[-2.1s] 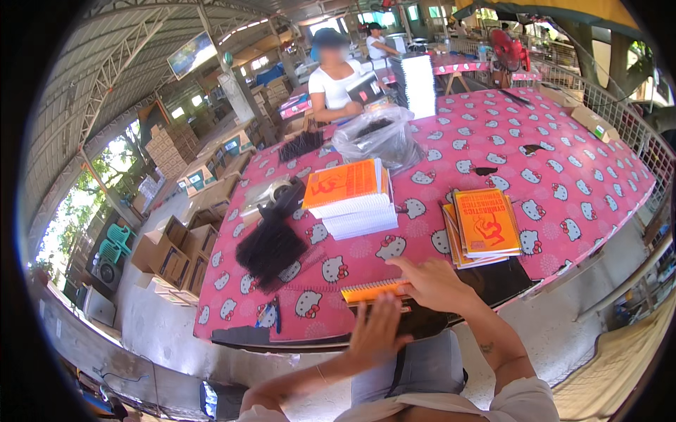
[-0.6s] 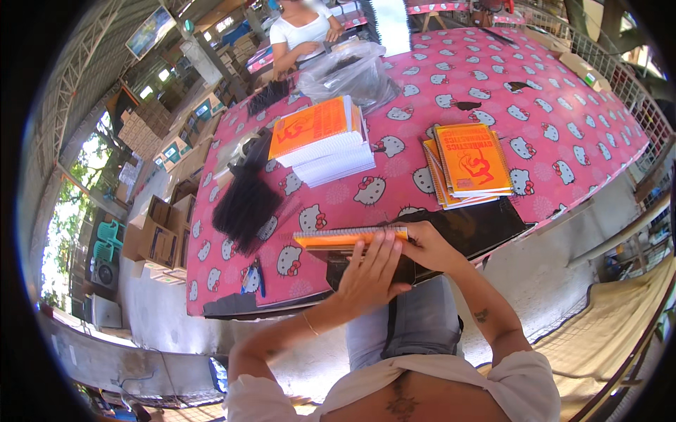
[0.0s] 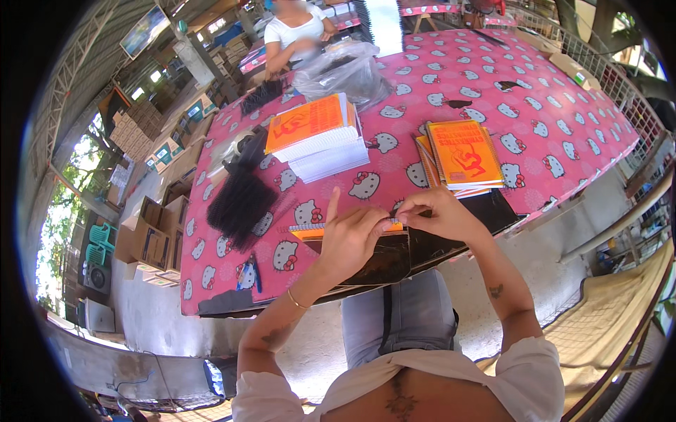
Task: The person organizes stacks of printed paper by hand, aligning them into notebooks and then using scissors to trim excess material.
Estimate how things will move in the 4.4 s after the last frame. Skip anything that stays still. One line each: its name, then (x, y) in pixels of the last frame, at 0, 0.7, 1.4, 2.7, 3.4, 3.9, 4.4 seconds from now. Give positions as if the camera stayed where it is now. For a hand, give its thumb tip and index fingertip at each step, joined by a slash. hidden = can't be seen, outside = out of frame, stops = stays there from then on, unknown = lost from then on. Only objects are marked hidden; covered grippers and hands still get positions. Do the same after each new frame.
orange gymnastics notebook: (346, 230) (434, 132) (467, 150) stops
orange gymnastics notebook: (306, 122) (300, 125) (378, 206) (373, 219) stops
black notebook holder stand: (364, 262) (364, 262) (364, 262) (377, 253) stops
black spiral binding coil: (346, 224) (429, 126) hidden hidden hidden hidden hidden
black spiral binding coil: hidden hidden hidden (273, 205) (291, 241) (294, 238) (295, 234)
left hand: (389, 227)/(382, 220) (296, 149)/(295, 139) (348, 202)/(361, 184) (273, 210)/(269, 200) (315, 232)/(315, 223) (332, 228)/(323, 218) (334, 226)/(326, 214)
right hand: (403, 217)/(400, 210) (474, 165)/(468, 148) (412, 224)/(413, 210) (402, 213)/(418, 181) (339, 221)/(332, 215) (346, 225)/(338, 218) (360, 219)/(354, 213)

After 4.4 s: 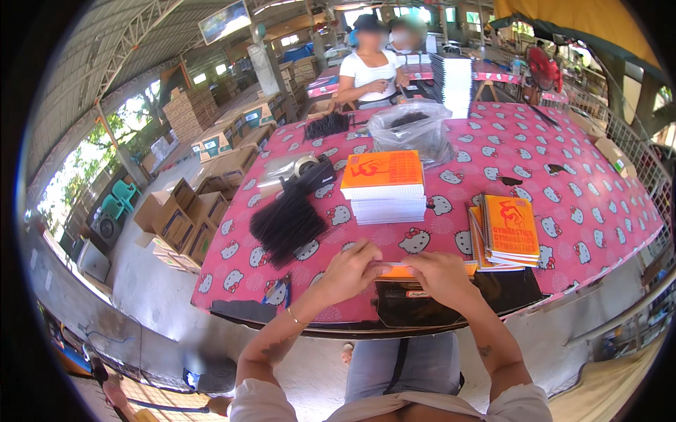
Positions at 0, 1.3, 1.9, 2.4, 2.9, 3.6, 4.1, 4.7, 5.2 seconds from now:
orange gymnastics notebook: (425, 271) (424, 277) (415, 278) (422, 275) (414, 276) (401, 275) (403, 273) (400, 275) (490, 214)
black spiral binding coil: (346, 268) (365, 266) (378, 269) (403, 267) (399, 268) (393, 269) (400, 267) (395, 269) (503, 226)
left hand: (386, 271)/(380, 257) (405, 316)/(390, 277) (407, 310)/(394, 273) (411, 282)/(407, 278) (422, 307)/(414, 266) (434, 286)/(415, 242) (437, 297)/(432, 263) (431, 283)/(431, 272) (405, 169)/(402, 155)
right hand: (412, 270)/(407, 264) (426, 283)/(419, 267) (422, 282)/(420, 267) (437, 287)/(434, 276) (432, 283)/(432, 272) (426, 287)/(422, 278) (425, 286)/(421, 273) (436, 272)/(444, 269) (531, 238)/(535, 222)

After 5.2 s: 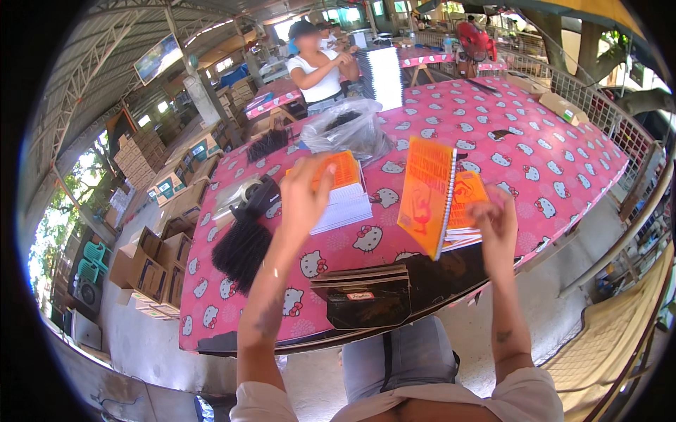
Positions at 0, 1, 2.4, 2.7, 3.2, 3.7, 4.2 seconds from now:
orange gymnastics notebook: (427, 196) (409, 202) (464, 202) stops
orange gymnastics notebook: (330, 171) (330, 169) (390, 243) (390, 247) (401, 246) (364, 276) (391, 271)
black notebook holder stand: (364, 299) (364, 299) (364, 299) (364, 299) (364, 299) (365, 305) (394, 300)
left hand: (334, 172)/(328, 160) (332, 190)/(329, 182) (381, 238)/(381, 227) (380, 243)/(378, 232) (396, 241)/(392, 233) (329, 280)/(310, 259) (274, 257)/(269, 248)
right hand: (479, 209)/(481, 192) (416, 195)/(422, 171) (411, 262)/(410, 252) (411, 267)/(411, 258) (419, 270)/(418, 260) (396, 281)/(402, 251) (409, 275)/(418, 248)

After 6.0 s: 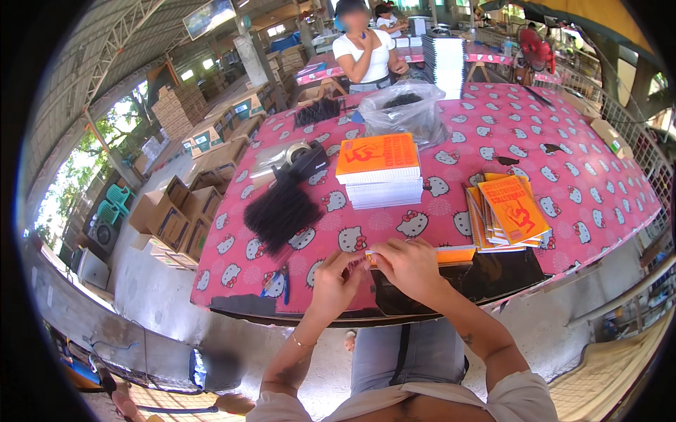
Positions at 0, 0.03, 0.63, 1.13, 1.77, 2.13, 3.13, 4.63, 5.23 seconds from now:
orange gymnastics notebook: (420, 256) (420, 257) (420, 257) (419, 258) (416, 258) (416, 258) (411, 265) (402, 263) (404, 266)
black spiral binding coil: (336, 264) (336, 264) (335, 263) (335, 258) (342, 257) (356, 255) (386, 257) (399, 256) (402, 259)
left hand: (363, 262)/(361, 257) (364, 262)/(361, 257) (362, 254)/(356, 247) (368, 259)/(365, 250) (401, 287)/(375, 249) (403, 266)/(378, 223) (429, 296)/(420, 254) (431, 274)/(420, 227) (437, 271)/(435, 254)
right hand: (377, 258)/(379, 252) (377, 258)/(379, 251) (380, 258)/(381, 252) (389, 257)/(387, 248) (413, 254)/(405, 247) (411, 255)/(403, 248) (435, 265)/(428, 239) (434, 275)/(429, 262) (450, 269)/(444, 257)

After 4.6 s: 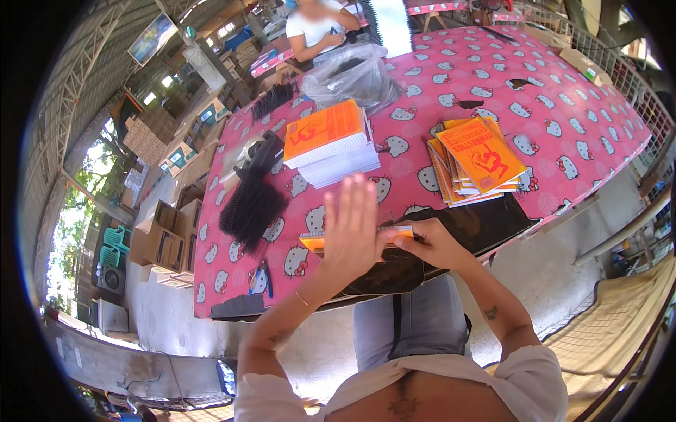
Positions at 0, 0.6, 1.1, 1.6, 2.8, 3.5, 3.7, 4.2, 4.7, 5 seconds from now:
orange gymnastics notebook: (356, 238) (355, 242) (353, 242) (383, 220) (473, 144) stops
orange gymnastics notebook: (324, 129) (324, 129) (324, 129) (324, 129) (401, 226) (373, 236) (395, 229) (370, 234) (381, 226) (378, 226)
black notebook holder stand: (375, 271) (375, 271) (375, 271) (375, 271) (375, 271) (375, 266) (399, 261) (386, 263) stops
black spiral binding coil: (354, 231) (355, 234) (353, 234) (385, 199) hidden hidden hidden hidden hidden hidden
black spiral binding coil: hidden hidden hidden hidden hidden hidden (267, 220) (273, 235) (296, 250) (299, 254)
left hand: (395, 242)/(368, 197) (395, 239)/(390, 222) (390, 237)/(383, 229) (349, 186)/(350, 161) (351, 226)/(363, 201) (339, 251)/(332, 235) (287, 219)/(278, 210) (290, 222)/(280, 208) (326, 238)/(320, 227) (321, 240)/(318, 234)
right hand: (398, 243)/(389, 230) (409, 235)/(401, 223) (404, 234)/(408, 224) (425, 230)/(411, 208) (422, 248)/(421, 240) (395, 249)/(411, 216) (418, 240)/(429, 211) (381, 237)/(392, 203) (345, 231)/(340, 225) (340, 231)/(339, 227)

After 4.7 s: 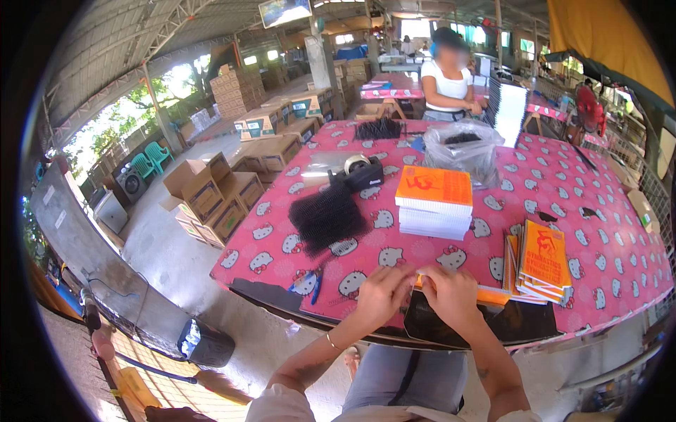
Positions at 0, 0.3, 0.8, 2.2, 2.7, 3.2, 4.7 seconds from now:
orange gymnastics notebook: (461, 289) (458, 288) (458, 290) (454, 292) (449, 295) (448, 293) (432, 288)
black spiral binding coil: (378, 276) (376, 281) (379, 278) (391, 268) (397, 275) (409, 274) (432, 281)
left hand: (411, 280)/(412, 267) (402, 279)/(402, 272) (405, 274)/(403, 272) (428, 317)/(414, 279) (431, 323)/(427, 283) (436, 332)/(446, 290) (464, 319)/(465, 276)
right hand: (428, 281)/(427, 274) (424, 279)/(425, 275) (423, 281)/(426, 278) (444, 289)/(440, 278) (458, 294)/(456, 284) (467, 293)/(463, 280) (459, 308)/(457, 295)

